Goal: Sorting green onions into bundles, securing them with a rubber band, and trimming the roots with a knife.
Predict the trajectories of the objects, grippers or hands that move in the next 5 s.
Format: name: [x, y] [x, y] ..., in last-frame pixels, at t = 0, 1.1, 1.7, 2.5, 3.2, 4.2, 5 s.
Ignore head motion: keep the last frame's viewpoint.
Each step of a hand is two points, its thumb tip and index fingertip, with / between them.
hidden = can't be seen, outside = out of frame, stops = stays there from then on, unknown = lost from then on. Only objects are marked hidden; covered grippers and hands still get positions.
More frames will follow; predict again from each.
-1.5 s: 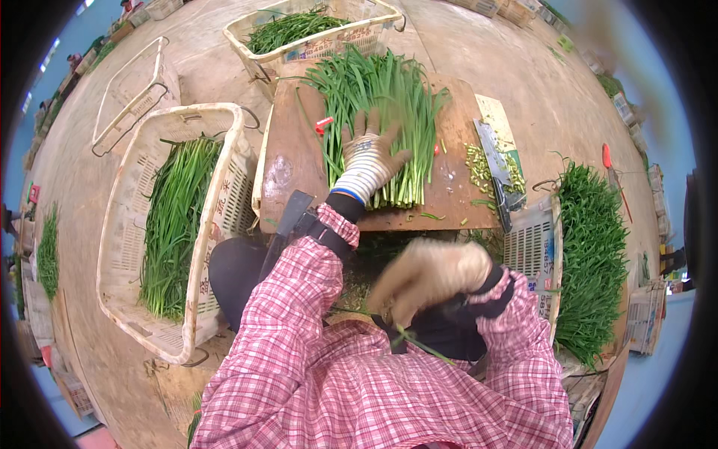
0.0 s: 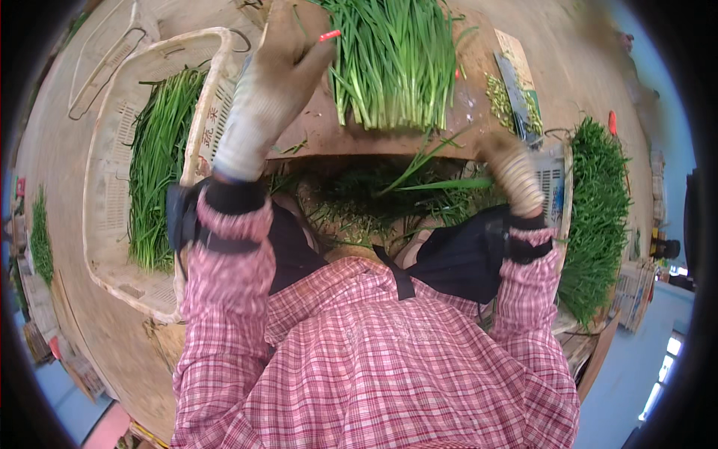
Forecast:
bunch of green onions: hidden hidden hidden [167, 128] [152, 127] [66, 154] [268, 239]
left hand: [336, 97]/[323, 77] [439, 64]/[430, 61] [198, 106]/[156, 90] [166, 98]/[160, 90] [162, 126]/[147, 109] [47, 128]/[49, 85] [263, 294]/[283, 235]
right hand: [478, 137]/[480, 134] [429, 252]/[424, 235] [413, 230]/[406, 225] [316, 120]/[306, 113] [151, 115]/[151, 102] [53, 147]/[52, 122] [451, 129]/[429, 130]

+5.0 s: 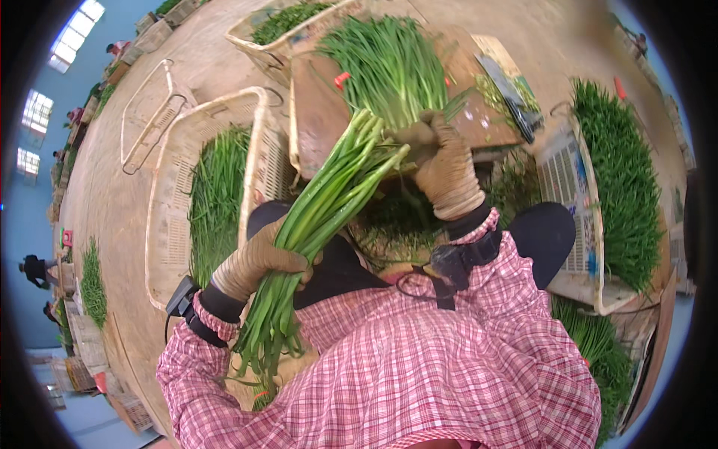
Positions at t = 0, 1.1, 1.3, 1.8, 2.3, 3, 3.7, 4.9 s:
bunch of green onions: [309, 224] [375, 246] [371, 252] [374, 252] [359, 249] [365, 235] stops
left hand: [305, 267]/[322, 225] [394, 265]/[399, 236] [388, 272]/[396, 240] [369, 273]/[378, 223] [335, 271]/[362, 231] [340, 245]/[390, 224] [337, 248]/[379, 227] [367, 270]/[371, 245]
right hand: [438, 116]/[422, 122] [438, 181]/[440, 173] [436, 206]/[434, 195] [454, 190]/[448, 186] [460, 178]/[457, 172] [448, 192]/[446, 177] [449, 216]/[432, 204] [427, 192]/[429, 178]

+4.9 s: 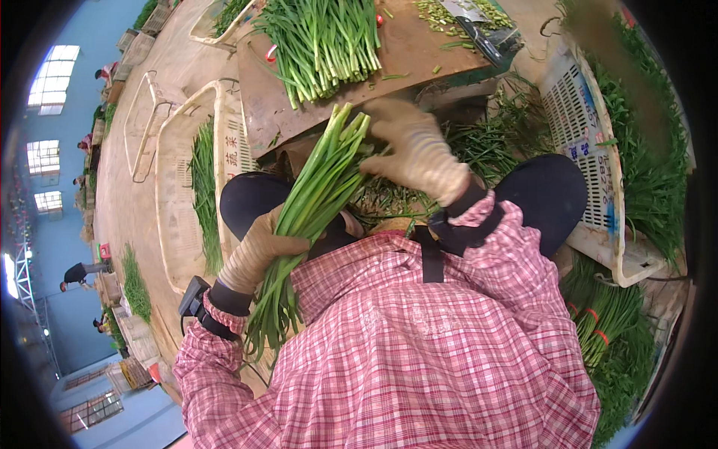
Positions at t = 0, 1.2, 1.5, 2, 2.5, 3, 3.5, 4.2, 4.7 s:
bunch of green onions: [306, 213] [309, 247] [295, 229] [309, 210] [321, 220] [314, 229] [312, 236] [314, 218] [296, 209]
left hand: [308, 245]/[318, 217] [324, 258]/[336, 218] [304, 258]/[320, 230] [313, 234]/[325, 213] [329, 248]/[343, 213] [328, 245]/[337, 219] [323, 252]/[334, 225] [311, 244]/[327, 218] [283, 222]/[321, 211]
right hand: [375, 148]/[378, 132] [392, 174]/[384, 164] [401, 148]/[392, 146] [412, 115]/[414, 114] [390, 163]/[389, 156] [382, 156]/[377, 145] [394, 126]/[395, 123] [396, 135]/[389, 132] [405, 107]/[401, 99]

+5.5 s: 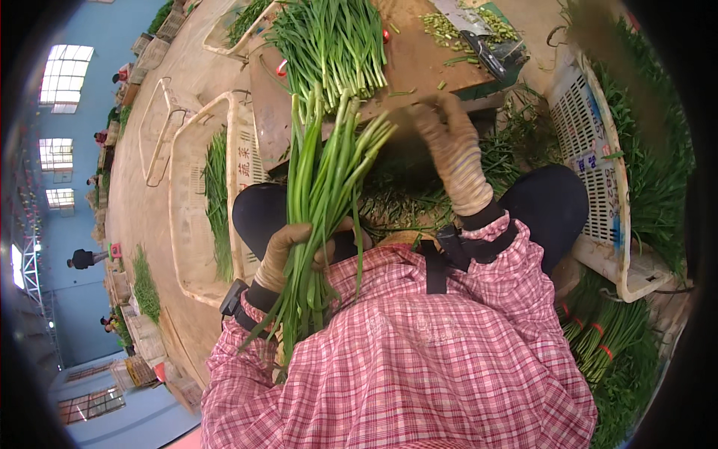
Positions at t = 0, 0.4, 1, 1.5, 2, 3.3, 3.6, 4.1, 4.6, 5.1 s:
bunch of green onions: [312, 211] [322, 212] [316, 225] [325, 224] [418, 188] [278, 136] [305, 135] [359, 92] [453, 98] [433, 73]
left hand: [303, 221]/[344, 220] [325, 237]/[345, 217] [310, 243]/[336, 231] [333, 253]/[340, 221] [411, 215]/[443, 199] [287, 163]/[326, 129] [309, 159]/[340, 130] [396, 133]/[392, 106] [469, 145]/[459, 112] [445, 107]/[471, 100]
right hand: [405, 118]/[413, 112] [377, 153]/[375, 132] [408, 135]/[417, 120] [420, 160]/[405, 133] [482, 70]/[449, 38] [388, 179]/[368, 143] [388, 145]/[382, 111] [454, 20]/outside [454, 194]/[446, 172] [460, 165]/[432, 165]

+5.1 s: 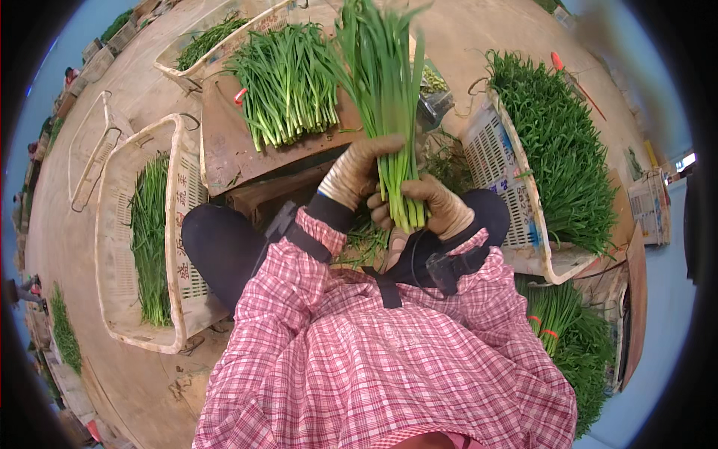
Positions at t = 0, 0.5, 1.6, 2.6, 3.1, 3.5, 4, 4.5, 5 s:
bunch of green onions: [389, 112] [394, 24] [380, 109] [391, 94] [368, 95] [372, 107] [375, 117] [376, 121] [336, 98]
single green onion leaf: hidden hidden hidden hidden hidden hidden [415, 143] [294, 285] [274, 274]
left hand: [399, 138]/[415, 135] [399, 87]/[385, 62] [367, 138]/[353, 136] [400, 99]/[415, 98] [386, 111]/[389, 107] [388, 135]/[389, 128] [392, 151]/[388, 134] [394, 162]/[386, 141] [358, 121]/[361, 112]
right hand: [408, 184]/[379, 189] [368, 63]/[374, 38] [391, 179]/[368, 158] [400, 164]/[396, 150] [431, 126]/[425, 138] [403, 133]/[400, 116] [394, 96]/[392, 94] [387, 84]/[387, 80] [504, 155]/[506, 137]

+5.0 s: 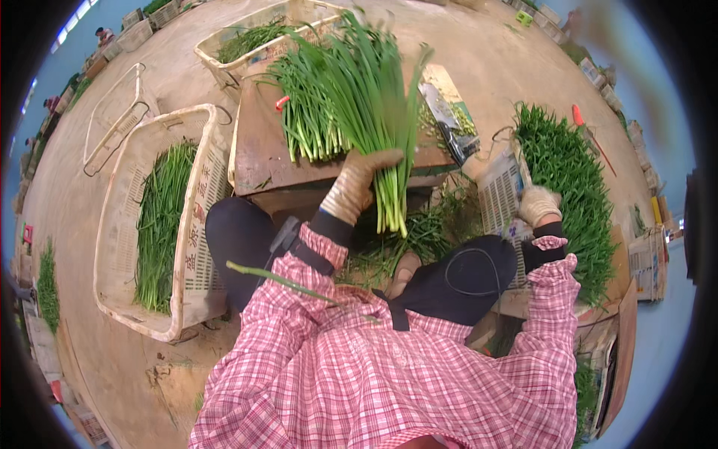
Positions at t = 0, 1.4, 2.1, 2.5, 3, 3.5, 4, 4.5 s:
bunch of green onions: [379, 126] [384, 95] [438, 62] [356, 70] [352, 80] [342, 91] [346, 93] [344, 104]
single green onion leaf: [289, 283] [314, 264] [297, 231] [215, 243] [238, 284] [253, 242] [276, 233] hidden
left hand: [397, 152]/[399, 144] [414, 111]/[403, 105] [460, 94]/[459, 83] [344, 122]/[323, 134] [297, 132]/[292, 145] [348, 102]/[309, 81] [350, 113]/[340, 87] [273, 108]/[270, 102]
right hand: [518, 203]/[523, 187] [433, 185]/[436, 178] [427, 139]/[434, 130] [352, 104]/[356, 107] [349, 115]/[361, 124] [327, 135]/[354, 130] [332, 133]/[367, 119] [367, 127]/[376, 118]

